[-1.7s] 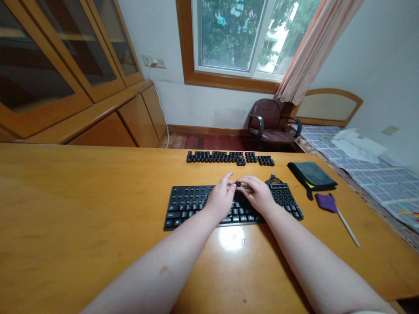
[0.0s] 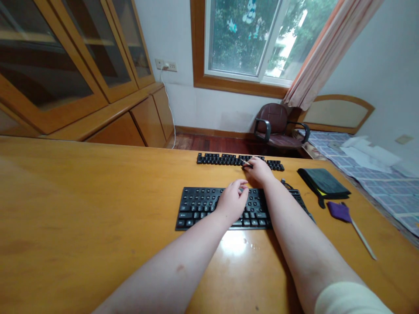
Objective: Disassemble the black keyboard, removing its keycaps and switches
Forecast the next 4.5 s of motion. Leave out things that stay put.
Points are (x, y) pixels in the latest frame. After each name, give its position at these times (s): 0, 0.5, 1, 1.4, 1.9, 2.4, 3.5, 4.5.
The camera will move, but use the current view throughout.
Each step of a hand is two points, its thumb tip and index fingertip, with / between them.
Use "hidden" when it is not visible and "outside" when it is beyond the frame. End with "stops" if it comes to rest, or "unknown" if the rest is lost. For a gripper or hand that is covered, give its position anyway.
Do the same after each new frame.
wire keycap puller with black handle: (249, 165) (249, 163) (284, 167) (260, 191) (255, 192) (258, 196) (264, 190) (268, 189)
left hand: (246, 190)/(247, 184) (246, 190)/(247, 184) (242, 194)/(247, 184) (246, 189)/(249, 187) (248, 191)/(253, 196) (257, 200)/(256, 204) (255, 205)/(262, 200) (253, 200)/(252, 187)
right hand: (246, 167)/(244, 167) (248, 165)/(245, 164) (286, 163)/(278, 165) (260, 189)/(258, 191) (252, 196)/(250, 199) (254, 199)/(253, 202) (260, 190)/(257, 199) (266, 188)/(257, 193)

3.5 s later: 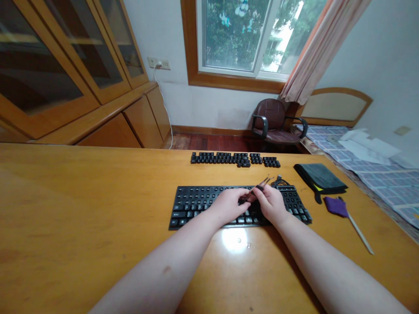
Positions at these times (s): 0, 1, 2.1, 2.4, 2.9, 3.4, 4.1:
wire keycap puller with black handle: (259, 188) (262, 187) (264, 183) (263, 184) (263, 185) (266, 182) (258, 190)
black keycap: (242, 201) (239, 193) (240, 197) (240, 197) (238, 194) (239, 197) (246, 188)
left hand: (250, 204)/(256, 199) (248, 199)/(247, 185) (250, 198)/(254, 193) (249, 200)/(252, 196) (245, 197)/(248, 188) (249, 197)/(252, 194) (246, 192)/(247, 184)
right hand: (254, 188)/(251, 198) (259, 186)/(251, 191) (258, 182)/(257, 185) (258, 183)/(257, 186) (261, 184)/(258, 184) (262, 181)/(261, 183) (252, 193)/(247, 184)

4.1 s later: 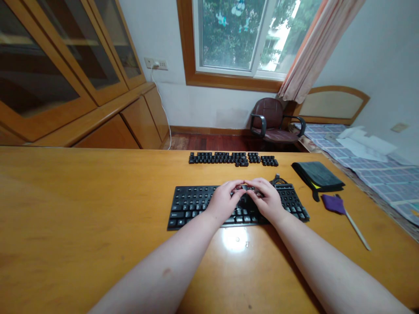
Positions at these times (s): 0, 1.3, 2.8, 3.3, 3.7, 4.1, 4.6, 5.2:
wire keycap puller with black handle: (255, 189) (238, 162) (237, 161) (246, 178) (246, 188) (253, 183) (255, 189) (249, 192)
black keyboard: (236, 205) (236, 205) (236, 205) (236, 205) (236, 205) (243, 203) stops
black keycap: (243, 188) (233, 167) stops
left hand: (243, 191)/(245, 183) (240, 188)/(243, 183) (240, 189)/(244, 184) (234, 186)/(239, 185) (236, 187)/(242, 186) (243, 198)/(246, 196) (246, 208)/(243, 201) (244, 206)/(242, 200)
right hand: (250, 192)/(244, 183) (236, 167)/(234, 165) (234, 165)/(234, 161) (239, 182)/(239, 181) (240, 192)/(237, 188) (248, 187)/(245, 183) (251, 190)/(250, 191) (244, 194)/(244, 197)

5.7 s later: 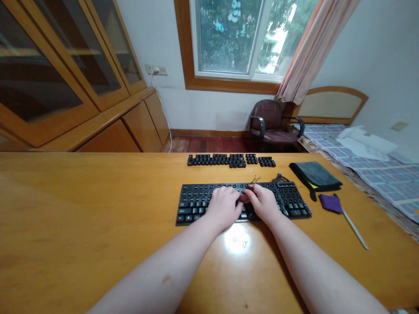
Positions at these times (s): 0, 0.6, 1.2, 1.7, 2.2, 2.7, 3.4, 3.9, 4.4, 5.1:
wire keycap puller with black handle: (249, 188) (247, 195) (250, 191) (254, 190) (260, 185) (264, 182) (268, 181) stops
black keycap: hidden hidden hidden (239, 197) (242, 197) (239, 199) (233, 191) (226, 168) (229, 164) (230, 164)
left hand: (242, 204)/(240, 201) (241, 203)/(239, 201) (242, 203)/(239, 200) (242, 199)/(241, 197) (244, 202)/(244, 196) (239, 203)/(244, 196) (231, 193)/(232, 189) (225, 171)/(224, 170) (227, 166)/(225, 166) (228, 163)/(226, 163)
right hand: (245, 190)/(245, 196) (243, 198)/(243, 202) (245, 192)/(244, 199) (250, 191)/(246, 193) (257, 184)/(253, 190) (261, 182)/(257, 187) (266, 177)/(262, 183) stops

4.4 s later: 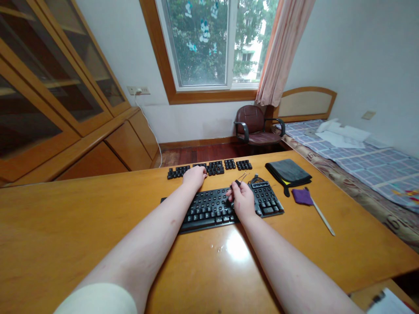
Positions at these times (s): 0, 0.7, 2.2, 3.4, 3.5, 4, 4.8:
wire keycap puller with black handle: (236, 183) (236, 184) (214, 205) (223, 191) (224, 191) (224, 191) (228, 188)
left hand: (206, 175)/(205, 175) (207, 172)/(206, 172) (208, 212)/(211, 210) (212, 210)/(211, 210) (211, 211)/(210, 211) (212, 210)/(211, 206) (210, 207)/(213, 201)
right hand: (233, 182)/(232, 188) (233, 182)/(232, 188) (209, 210)/(208, 212) (217, 194)/(218, 200) (218, 192)/(220, 197) (217, 193)/(219, 198) (220, 189)/(223, 193)

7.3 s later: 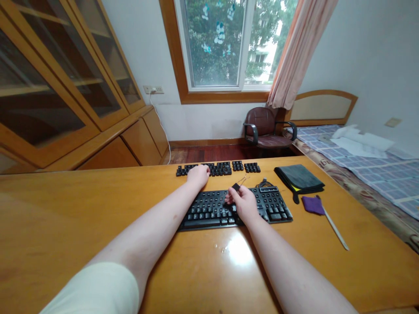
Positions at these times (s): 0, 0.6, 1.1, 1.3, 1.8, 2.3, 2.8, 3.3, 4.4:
wire keycap puller with black handle: (236, 188) (236, 187) (235, 187) (235, 188) (223, 197) (221, 199) (215, 206) (221, 200) (220, 201)
left hand: (209, 173)/(208, 174) (209, 174)/(210, 172) (210, 174)/(210, 172) (209, 172)/(210, 171) (206, 215)/(206, 208) (209, 217)/(205, 212) (211, 217)/(213, 212) (211, 214)/(214, 213) (207, 218)/(212, 201)
right hand: (230, 188)/(230, 193) (230, 188)/(231, 193) (229, 187)/(230, 193) (228, 189)/(229, 194) (221, 201)/(218, 201) (218, 203)/(219, 205) (213, 210)/(211, 212) (217, 202)/(217, 209) (217, 204)/(215, 206)

